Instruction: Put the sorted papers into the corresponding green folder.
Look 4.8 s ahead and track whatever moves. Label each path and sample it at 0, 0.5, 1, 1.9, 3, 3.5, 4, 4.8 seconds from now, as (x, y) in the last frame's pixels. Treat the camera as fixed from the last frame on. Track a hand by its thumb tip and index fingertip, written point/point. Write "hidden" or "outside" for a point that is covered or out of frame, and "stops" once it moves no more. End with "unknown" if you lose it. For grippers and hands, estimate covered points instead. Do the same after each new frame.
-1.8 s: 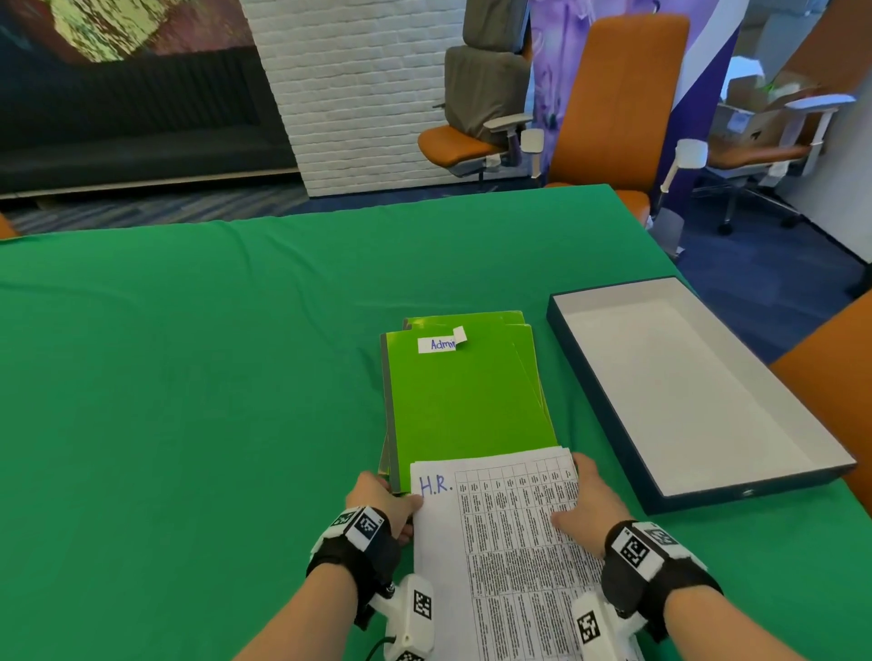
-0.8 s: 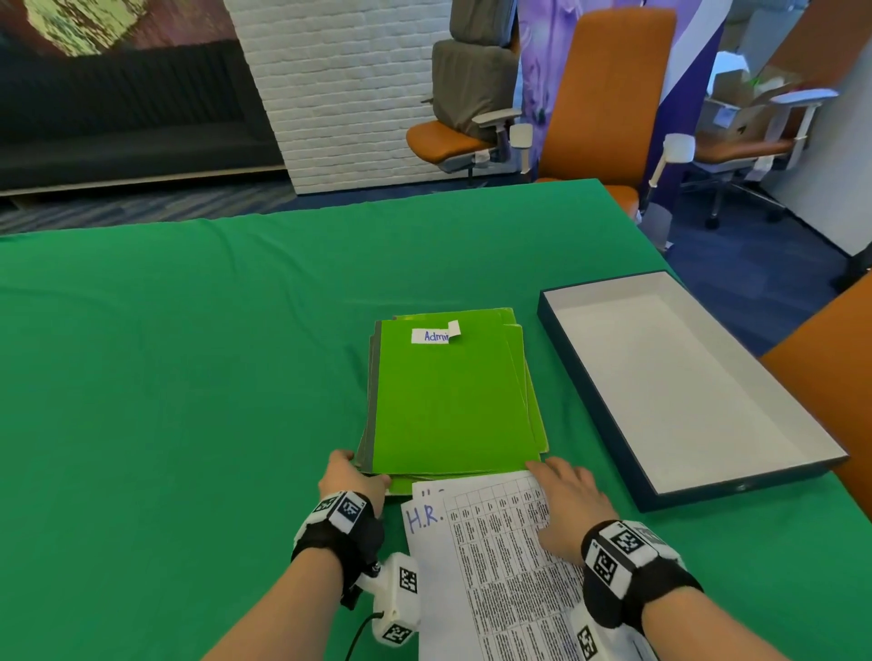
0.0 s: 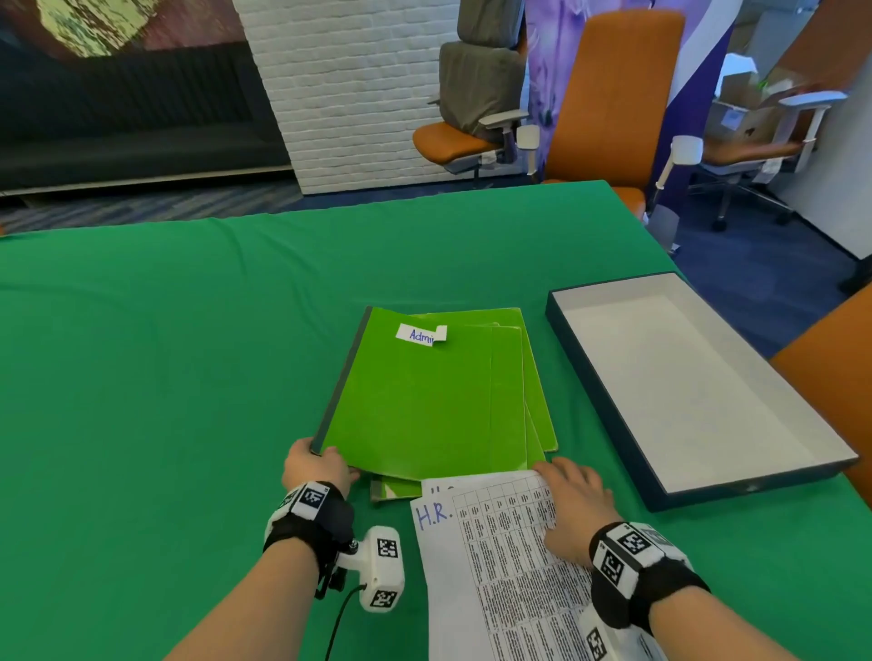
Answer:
green folder labeled Admin: (425, 393) (348, 382) (371, 389) (422, 396) (296, 410) (306, 414) stops
green folder labeled H.R: (529, 409) (529, 409) (529, 409) (529, 409) (379, 405) (378, 384) (376, 376) (376, 376)
unlabeled green folder: hidden hidden hidden hidden (521, 370) (521, 370) (522, 355) (524, 219)
left hand: (333, 452)/(316, 442) (293, 480)/(263, 460) (310, 477)/(280, 452) (361, 474)/(338, 456) (248, 491)/(203, 491) (374, 503)/(356, 454) stops
right hand: (547, 529)/(533, 462) (520, 487)/(520, 435) (502, 509)/(509, 448) (502, 512)/(511, 450) (501, 487)/(512, 456) (498, 450)/(548, 425) (527, 412)/(545, 415) (589, 317)/(595, 280)

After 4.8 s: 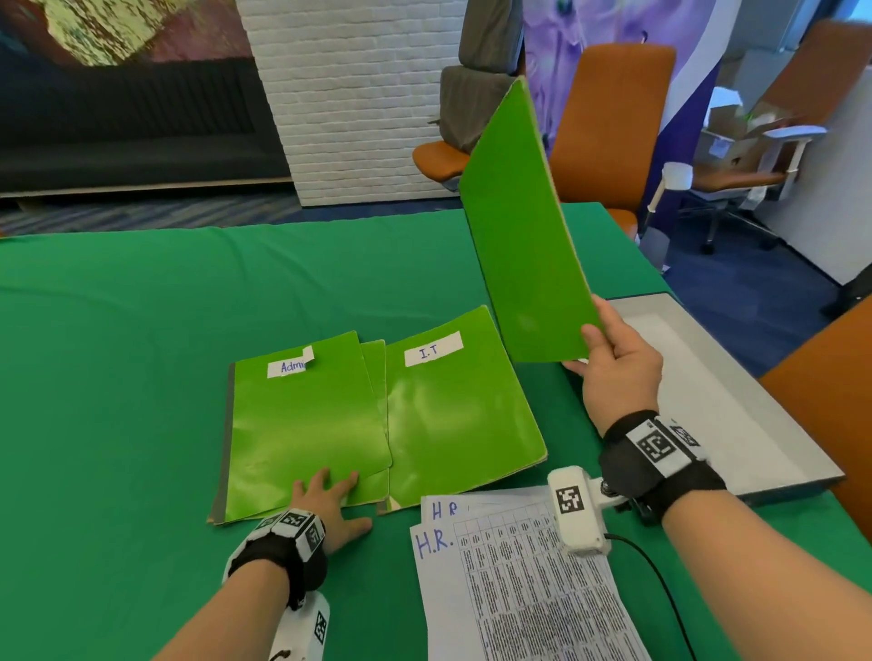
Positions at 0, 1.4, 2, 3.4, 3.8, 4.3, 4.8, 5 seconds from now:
unlabeled green folder: (529, 238) (506, 456) stops
signed printed sheets marked H.R.: (520, 586) (531, 642) outside (572, 639) (572, 646) (587, 632) (577, 608) (591, 560)
left hand: (373, 520)/(355, 468) (456, 565)/(421, 529) (453, 611)/(459, 614) (463, 599)/(448, 581) (442, 609)/(456, 597) (432, 611)/(423, 596) (458, 580)/(464, 557) (466, 626)/(433, 572)
right hand: (590, 334)/(596, 299) (549, 591)/(583, 501) (592, 590)/(614, 526) (639, 565)/(630, 536) (631, 568)/(617, 535) (647, 582)/(636, 542) (641, 538)/(637, 510) (667, 526)/(662, 499)

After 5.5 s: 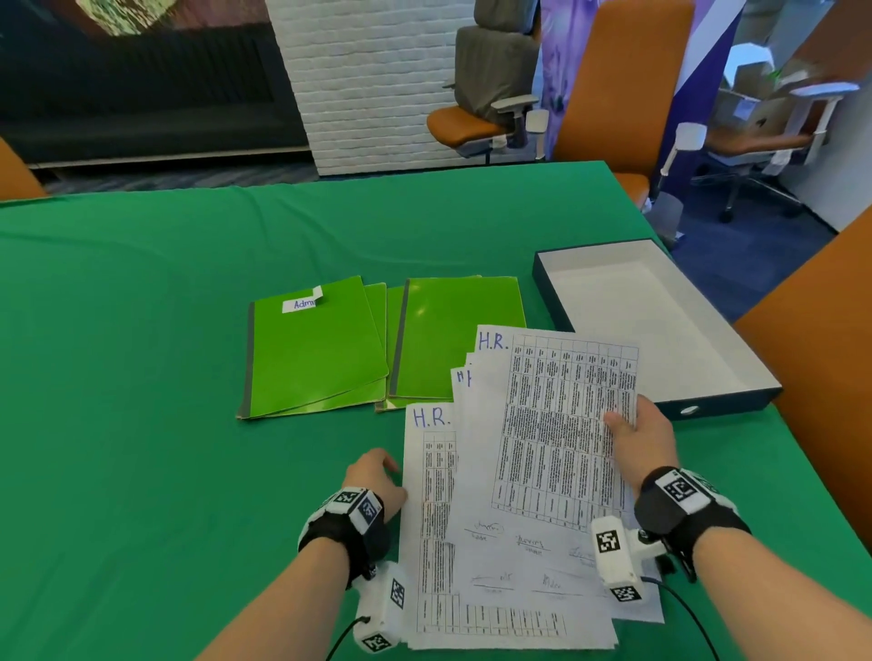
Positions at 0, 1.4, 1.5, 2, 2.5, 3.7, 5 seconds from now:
unlabeled green folder: (447, 330) (447, 330) (447, 330) (447, 330) (447, 330) (425, 291) (431, 310)
signed printed sheets marked H.R.: (548, 450) (492, 371) (488, 366) (534, 329) (553, 315) (539, 252) hidden
left hand: (403, 484)/(395, 470) (439, 417)/(429, 397) (438, 409)/(432, 390) (418, 399)/(417, 371) (431, 398)/(426, 364) (394, 352)/(397, 352) (386, 399)/(391, 383)
right hand: (609, 411)/(615, 393) (543, 427)/(548, 405) (548, 418)/(547, 402) (602, 366)/(590, 360) (606, 349)/(596, 347) (591, 301)/(580, 296) (496, 347)/(503, 357)

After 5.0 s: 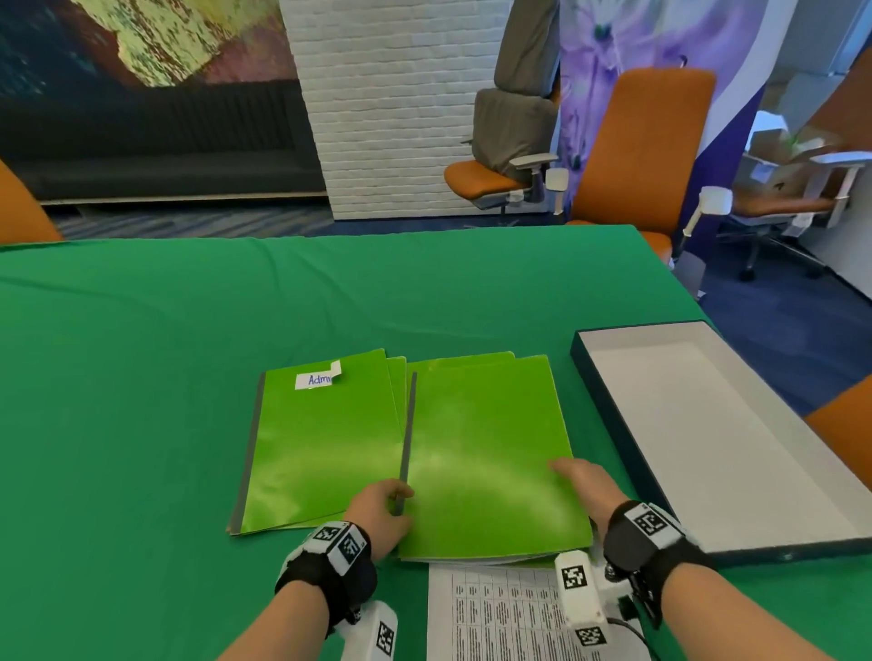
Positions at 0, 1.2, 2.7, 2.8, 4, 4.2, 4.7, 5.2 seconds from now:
green folder labeled I.T: (456, 360) (456, 360) (423, 400) (399, 390) (465, 433) stops
unlabeled green folder: (490, 458) (549, 349) (564, 279) (558, 283) (548, 435) stops
printed table sheets marked H.R.: (501, 613) (501, 613) (501, 613) (501, 613) (501, 613) (501, 613) (520, 649) (518, 658)
left hand: (409, 516)/(415, 493) (410, 529)/(432, 459) (344, 432)/(369, 410) (333, 420)/(354, 398) (409, 495)/(411, 458) (410, 514)/(401, 489) (435, 600)/(448, 593) (395, 619)/(408, 619)
right hand: (543, 457)/(548, 465) (621, 393)/(622, 362) (658, 334)/(661, 311) (655, 336)/(654, 313) (555, 602)/(564, 489) (561, 603)/(572, 501) (563, 628)/(566, 543) (622, 567)/(587, 552)

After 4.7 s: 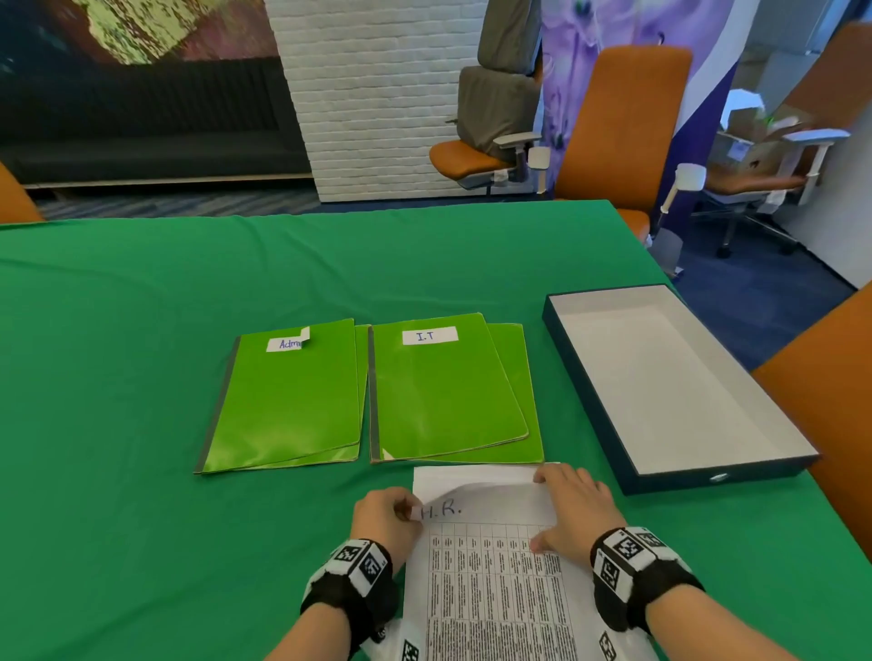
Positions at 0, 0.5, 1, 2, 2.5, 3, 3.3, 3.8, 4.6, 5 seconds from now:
printed table sheets marked H.R.: (493, 575) (492, 586) (488, 590) (494, 597) (497, 613) (490, 616) (487, 615) (470, 612) (474, 634) (453, 577)
left hand: (414, 523)/(424, 515) (378, 540)/(389, 535) (398, 541)/(391, 520) (405, 546)/(406, 543) (392, 564)/(398, 560) (395, 566)/(395, 559) (392, 567)/(392, 558) (384, 551)/(384, 530) (383, 578)/(392, 571) (366, 522)/(356, 491)
right hand: (524, 541)/(530, 474) (576, 489)/(547, 479) (565, 482)/(558, 486) (581, 522)/(556, 514) (571, 534)/(559, 520) (569, 523)/(559, 507) (577, 530)/(570, 526) (564, 532)/(556, 503) (560, 549)/(553, 514) (519, 522)/(522, 508)

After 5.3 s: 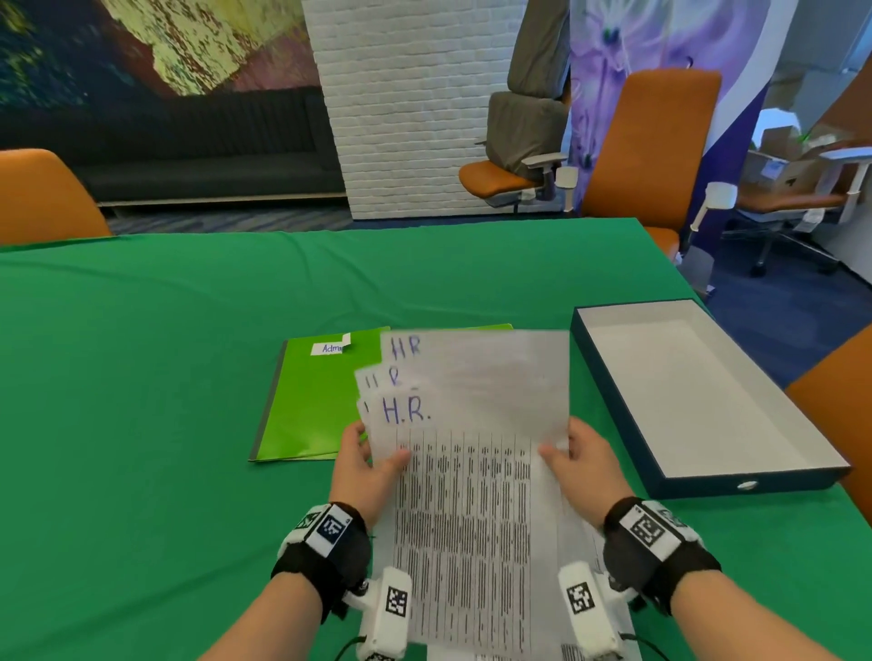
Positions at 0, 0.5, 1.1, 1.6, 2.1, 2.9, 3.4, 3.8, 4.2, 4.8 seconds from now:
green folder labeled Admin: (316, 397) (316, 397) (316, 397) (316, 397) (325, 394) (317, 384) (330, 403) (320, 360) (276, 331) (307, 351)
green folder labeled H.R: (400, 372) (400, 372) (400, 372) (400, 372) (400, 372) (400, 372) (400, 372) (337, 388) (282, 379) (313, 365)
printed table sheets marked H.R.: (471, 488) (425, 406) (429, 393) (462, 373) (457, 367) (450, 364) (451, 365) (449, 332) (371, 361) (333, 398)
left hand: (404, 449)/(378, 421) (397, 435)/(348, 398) (396, 434)/(371, 411) (357, 457)/(354, 410) (330, 437)/(338, 431) (314, 437)/(378, 406) (359, 443)/(356, 440) (323, 380)/(316, 396) (269, 365)/(260, 393) (303, 396)/(305, 400)
right hand: (539, 440)/(532, 418) (469, 442)/(490, 404) (489, 440)/(492, 416) (524, 417)/(521, 401) (519, 410)/(519, 395) (509, 405)/(513, 385) (513, 404)/(515, 390) (507, 373)/(505, 361) (431, 383)/(424, 380) (406, 415)/(401, 394)

